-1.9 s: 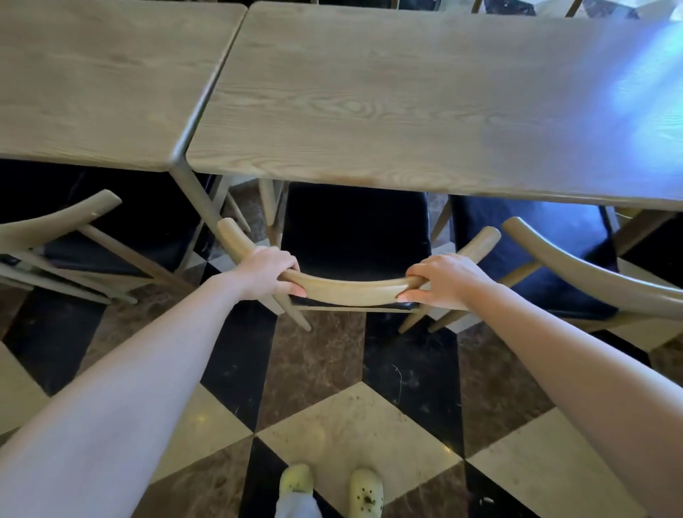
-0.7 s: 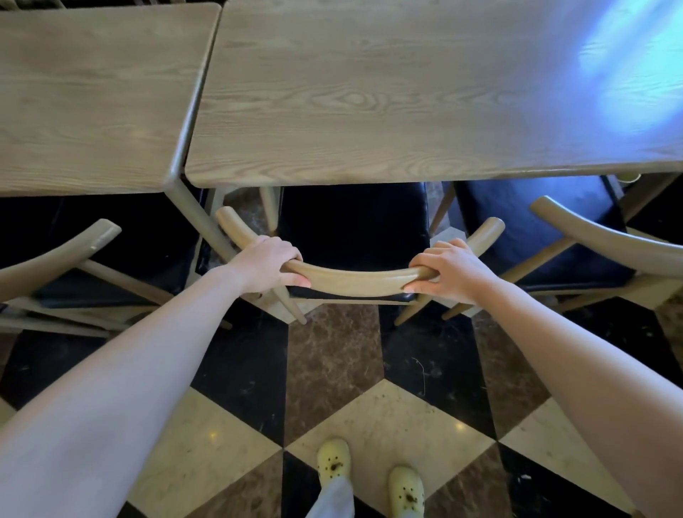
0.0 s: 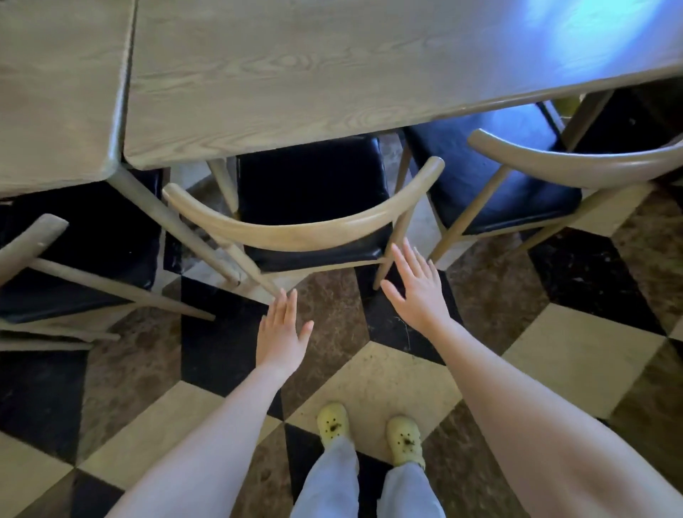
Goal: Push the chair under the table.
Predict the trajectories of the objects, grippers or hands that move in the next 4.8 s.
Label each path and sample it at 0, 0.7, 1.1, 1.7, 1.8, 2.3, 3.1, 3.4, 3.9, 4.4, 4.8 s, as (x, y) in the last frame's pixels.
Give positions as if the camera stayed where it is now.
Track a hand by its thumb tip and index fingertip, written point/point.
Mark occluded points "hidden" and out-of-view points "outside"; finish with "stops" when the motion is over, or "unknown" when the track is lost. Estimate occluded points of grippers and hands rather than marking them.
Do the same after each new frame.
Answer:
left hand: (311, 319)/(290, 288) (492, 424)/(470, 386) (669, 421)/(622, 379) outside outside outside outside outside/(678, 14) outside outside outside
right hand: (383, 278)/(394, 243) (546, 449)/(548, 428) outside outside outside outside outside outside outside outside outside

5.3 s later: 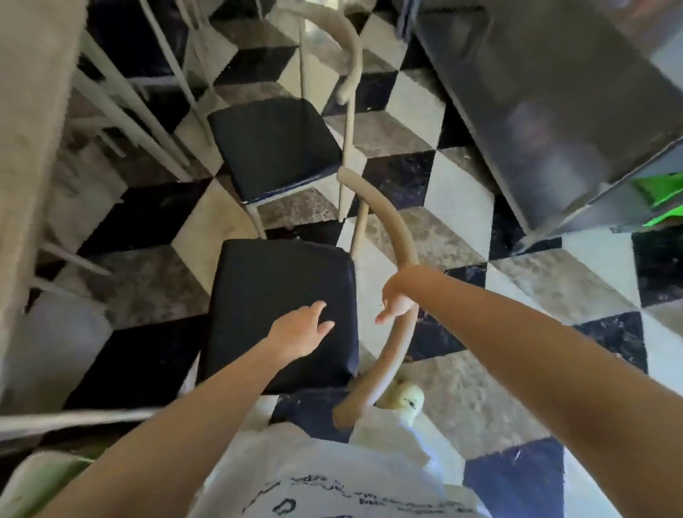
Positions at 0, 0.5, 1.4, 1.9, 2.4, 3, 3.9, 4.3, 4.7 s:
wooden chair with black seat: (293, 299) (289, 311) (292, 309) (299, 308) (300, 301) (283, 293) (261, 289) (260, 289) (224, 285)
left hand: (329, 320)/(321, 302) (420, 293)/(404, 305) (412, 300)/(394, 320) (415, 308)/(395, 334) (414, 309)/(396, 337) (375, 291)/(357, 328) (338, 282)/(323, 325) (343, 293)/(324, 330) (293, 295)/(277, 326)
right hand: (371, 322)/(389, 307) (401, 286)/(390, 286) (410, 261)/(392, 255) (404, 235)/(382, 230) (410, 228)/(388, 230) (364, 214)/(350, 213) (331, 212)/(318, 210) (341, 217)/(324, 221) (299, 217)/(285, 220)

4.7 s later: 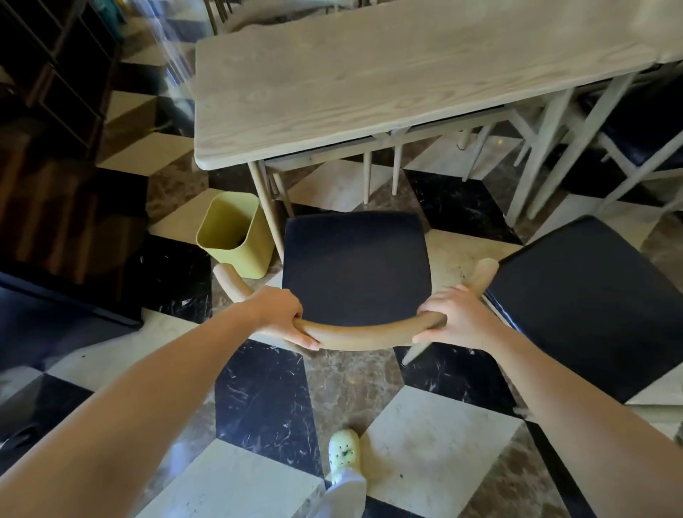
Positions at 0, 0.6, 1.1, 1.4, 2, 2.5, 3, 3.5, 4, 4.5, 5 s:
wooden chair with black seat: (356, 278) (346, 243) (340, 220) (340, 213) (342, 215) (337, 207) stops
left hand: (319, 344)/(290, 332) (304, 277)/(281, 270) (312, 240)/(292, 237) (318, 219)/(296, 219) (319, 215)/(298, 214) (322, 211)/(296, 213) (341, 289)/(329, 258) (429, 447)/(422, 406) outside outside outside
right hand: (414, 336)/(419, 321) (386, 267)/(393, 259) (386, 217)/(392, 211) (386, 193)/(388, 186) (387, 189)/(389, 182) (390, 192)/(395, 179) (397, 269)/(411, 240) (462, 449)/(471, 412) outside outside outside

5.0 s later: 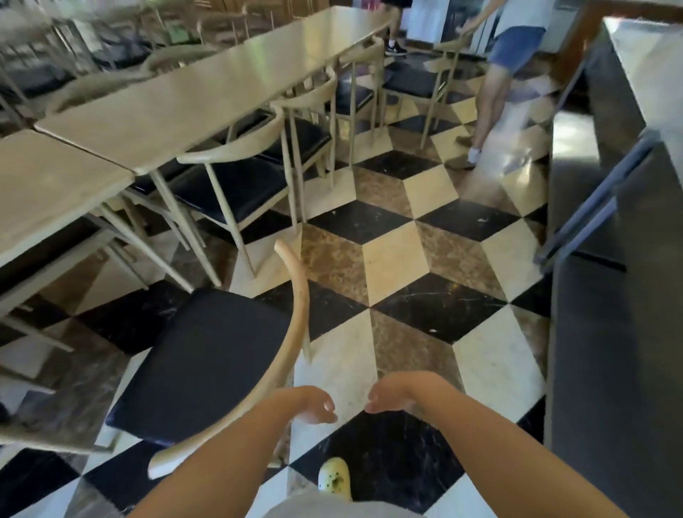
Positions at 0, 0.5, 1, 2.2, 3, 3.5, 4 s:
wooden chair with black seat: (213, 363) (213, 363) (216, 347) (194, 347) (114, 311) (104, 305) (106, 305)
left hand: (338, 411)/(332, 400) (297, 319)/(301, 325) (295, 337)/(279, 338) (221, 366)/(206, 366) (58, 320)/(52, 318) (35, 316)/(33, 313) (30, 318)/(27, 314)
right hand: (364, 403)/(372, 394) (314, 289)/(319, 296) (297, 330)/(289, 321) (264, 293)/(261, 291) (132, 265)/(141, 264) (104, 258)/(114, 256) (99, 257)/(107, 255)

